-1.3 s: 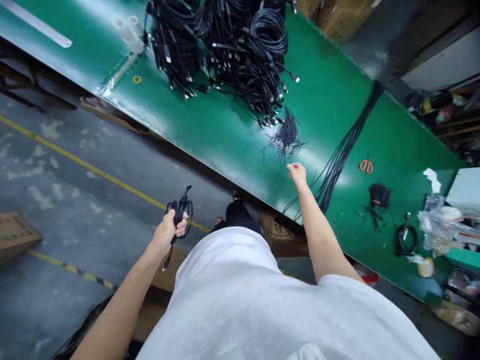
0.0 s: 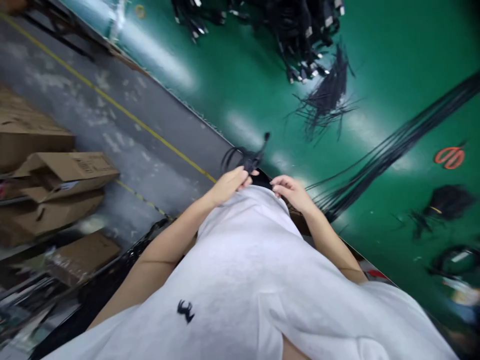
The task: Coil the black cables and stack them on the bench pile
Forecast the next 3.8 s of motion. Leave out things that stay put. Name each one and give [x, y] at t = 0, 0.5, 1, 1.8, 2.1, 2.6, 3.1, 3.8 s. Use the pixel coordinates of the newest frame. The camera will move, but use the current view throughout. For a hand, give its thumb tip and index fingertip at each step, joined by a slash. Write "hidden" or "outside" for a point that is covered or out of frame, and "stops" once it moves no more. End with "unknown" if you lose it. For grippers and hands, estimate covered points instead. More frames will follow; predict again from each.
coiled black cable: [243, 163] [234, 177] [219, 172] [225, 178] [227, 139] [221, 121] [234, 132] [249, 44]
black twist tie: [271, 181] [236, 180] hidden hidden hidden hidden hidden hidden
left hand: [247, 171]/[247, 180] [233, 181]/[236, 169] [233, 180]/[242, 170] [231, 167]/[239, 153] [228, 149]/[228, 134] [232, 155]/[228, 145] [242, 130]/[246, 134] [224, 35]/[233, 49]
right hand: [275, 182]/[276, 181] [232, 178]/[237, 181] [235, 186]/[233, 182] [230, 163]/[236, 160] [222, 141]/[230, 138] [234, 142]/[238, 141] [239, 128]/[242, 131] [244, 106]/[251, 123]

